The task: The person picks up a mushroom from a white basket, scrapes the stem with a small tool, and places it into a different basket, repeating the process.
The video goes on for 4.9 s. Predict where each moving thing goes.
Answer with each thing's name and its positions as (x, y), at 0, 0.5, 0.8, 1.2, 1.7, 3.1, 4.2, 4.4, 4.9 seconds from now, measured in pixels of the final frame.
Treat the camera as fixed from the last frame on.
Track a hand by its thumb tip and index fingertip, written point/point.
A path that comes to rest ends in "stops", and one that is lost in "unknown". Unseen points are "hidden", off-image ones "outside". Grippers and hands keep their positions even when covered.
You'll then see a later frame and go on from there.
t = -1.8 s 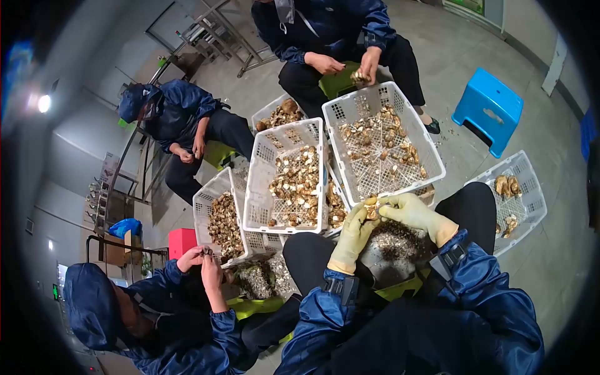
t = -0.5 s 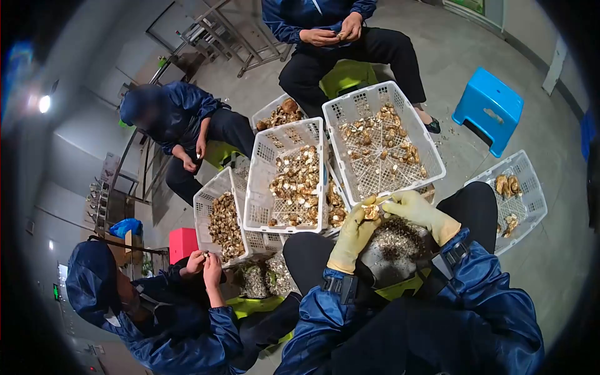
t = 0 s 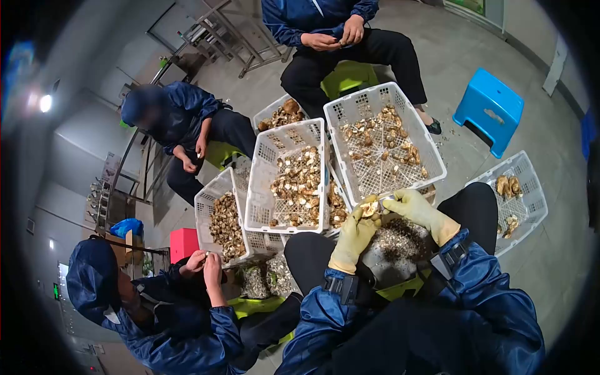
left hand: (358, 207)/(371, 195) (370, 210)/(371, 197) (369, 210)/(372, 195) (369, 211)/(373, 197) (368, 215)/(374, 198) (377, 216)/(375, 199) (370, 212)/(373, 201) (374, 215)/(376, 202) (377, 217)/(373, 198)

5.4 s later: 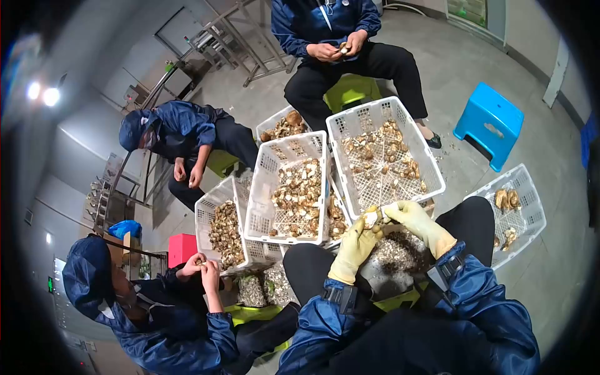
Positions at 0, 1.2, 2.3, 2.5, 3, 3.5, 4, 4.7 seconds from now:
small metal scraper: (386, 210) (384, 219) (387, 224) (387, 225) (386, 221) (415, 167) (447, 118) (442, 116)
brown and white mushroom: (371, 218) (374, 222) (373, 230) (372, 230) (373, 230) (310, 207) hidden hidden
left hand: (359, 220)/(371, 209) (377, 228)/(376, 209) (375, 236)/(378, 217) (376, 235)/(378, 219) (377, 234)/(379, 219) (308, 216)/(310, 207) (388, 177)/(388, 171) (400, 174)/(395, 171)
right hand: (386, 209)/(384, 216) (386, 224)/(383, 218) (388, 230)/(385, 225) (388, 230)/(383, 224) (388, 226)/(385, 225) (423, 159)/(413, 164) (454, 119)/(444, 122) (449, 117)/(440, 119)

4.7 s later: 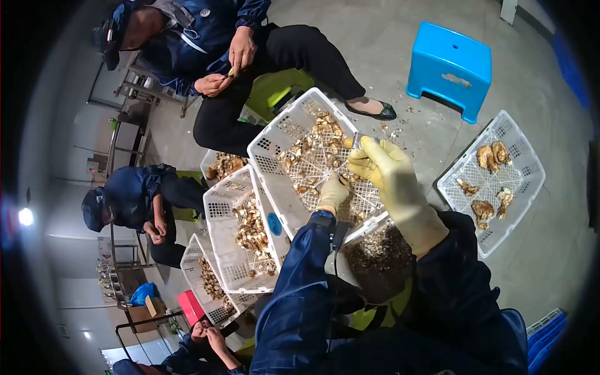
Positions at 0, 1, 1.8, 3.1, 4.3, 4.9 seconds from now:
small metal scraper: (357, 141) (312, 267) (324, 290) (320, 292) stops
brown and white mushroom: (343, 180) (306, 294) (310, 286) (310, 301) (311, 302) (308, 308)
left hand: (348, 186)/(341, 182) (305, 295)/(303, 274) (295, 283)/(309, 278) (302, 298)/(312, 290) (314, 303)/(304, 288) (312, 310)/(297, 291)
right hand: (369, 140)/(356, 145) (309, 274)/(323, 273) (322, 297)/(329, 290) (322, 296)/(318, 283) (323, 298)/(320, 287) (319, 300)/(315, 291)

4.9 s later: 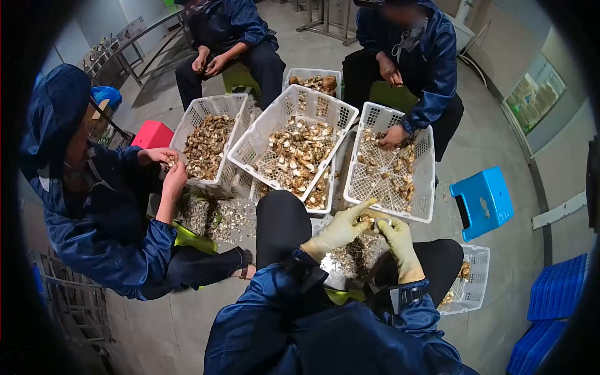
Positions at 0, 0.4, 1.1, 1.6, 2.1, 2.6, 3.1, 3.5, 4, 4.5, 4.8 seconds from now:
small metal scraper: (377, 219) (377, 219) (377, 217) (376, 219) (430, 205) (474, 212) (469, 212) (456, 209) (402, 213) (384, 214) (390, 213)
brown and white mushroom: (366, 220) (366, 219) (366, 218) (368, 218) (318, 172) hidden hidden hidden hidden hidden hidden
brown and white mushroom: hidden hidden hidden hidden hidden hidden hidden (412, 190) (382, 209) (373, 212) (376, 213)
left hand: (368, 224)/(374, 201) (369, 218)/(374, 197) (363, 210)/(371, 206) (366, 212)/(373, 210) (307, 170)/(316, 169) (393, 169)/(394, 167) (394, 175)/(394, 170) (412, 189)/(413, 184) (379, 205)/(385, 201) (374, 216)/(379, 201) (374, 214)/(380, 203)
right hand: (378, 222)/(374, 215) (377, 219)/(373, 215) (377, 219)/(374, 217) (375, 222)/(374, 219) (431, 208)/(425, 203) (479, 218)/(472, 211) (472, 216)/(467, 211) (459, 211)/(451, 208) (403, 218)/(398, 213) (384, 220)/(381, 216) (389, 217)/(384, 216)

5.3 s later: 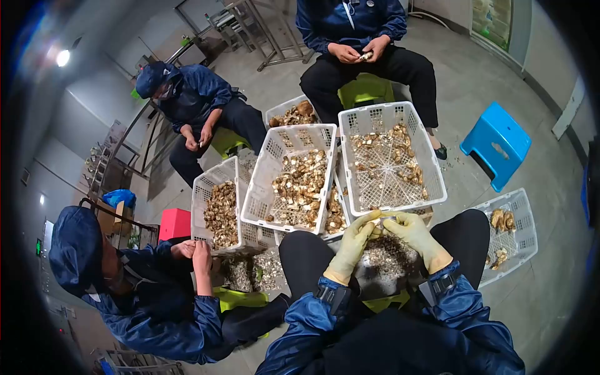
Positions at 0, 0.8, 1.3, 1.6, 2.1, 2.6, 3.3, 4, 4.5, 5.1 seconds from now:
small metal scraper: (385, 219) (382, 219) (384, 219) (385, 218) (381, 222) (378, 224) (381, 223) (389, 216) (385, 220) (410, 210)
brown and white mushroom: (376, 226) (375, 225) (374, 225) (377, 225) (371, 227) (371, 230) (374, 222) (374, 224) (315, 203) hidden
left hand: (372, 223)/(378, 213) (368, 221)/(377, 214) (368, 221)/(374, 213) (370, 222)/(377, 215) (365, 219)/(371, 213) (362, 218)/(371, 213) (370, 221)/(373, 210) (364, 219)/(376, 218) (304, 205)/(318, 197) (380, 160)/(385, 159)
right hand: (385, 223)/(382, 221) (384, 221)/(381, 221) (383, 223)/(378, 217) (384, 223)/(380, 223) (380, 225)/(376, 223) (380, 227)/(378, 225) (380, 225)/(379, 222) (387, 219)/(386, 222) (390, 220)/(388, 218) (404, 211)/(401, 204)

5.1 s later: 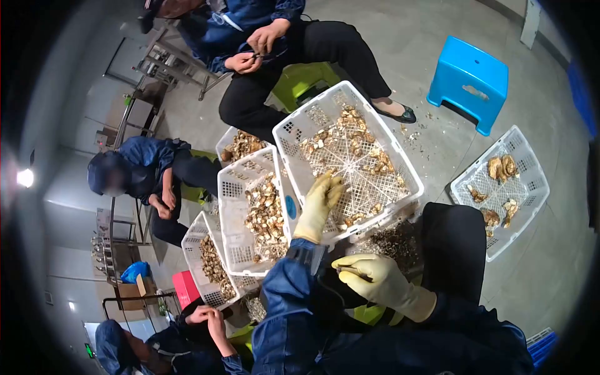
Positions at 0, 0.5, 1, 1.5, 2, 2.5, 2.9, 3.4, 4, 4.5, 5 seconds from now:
small metal scraper: (353, 272) (375, 235) (350, 253) (338, 272) (337, 277) (331, 281) (335, 271) (340, 265) (331, 278) (331, 276) (339, 265)
brown and white mushroom: hidden (378, 154) (335, 240) (331, 285) (334, 286) (331, 281) (328, 277) stops
left hand: (325, 181)/(331, 175) (379, 162)/(376, 154) (338, 241)/(337, 222) (325, 287)/(324, 281) (324, 286)/(322, 283) (322, 280)/(324, 275) (323, 283)/(323, 273) (326, 278)/(326, 267) (317, 273)/(322, 267) (315, 270)/(322, 264) (321, 277)/(324, 263)
right hand: (344, 279)/(341, 268) (366, 241)/(364, 235) (359, 260)/(355, 250) (338, 278)/(331, 270) (339, 283)/(332, 277) (334, 284)/(329, 276) (335, 276)/(330, 266) (339, 272)/(334, 261) (333, 283)/(328, 274) (332, 282)/(324, 271) (338, 269)/(336, 266)

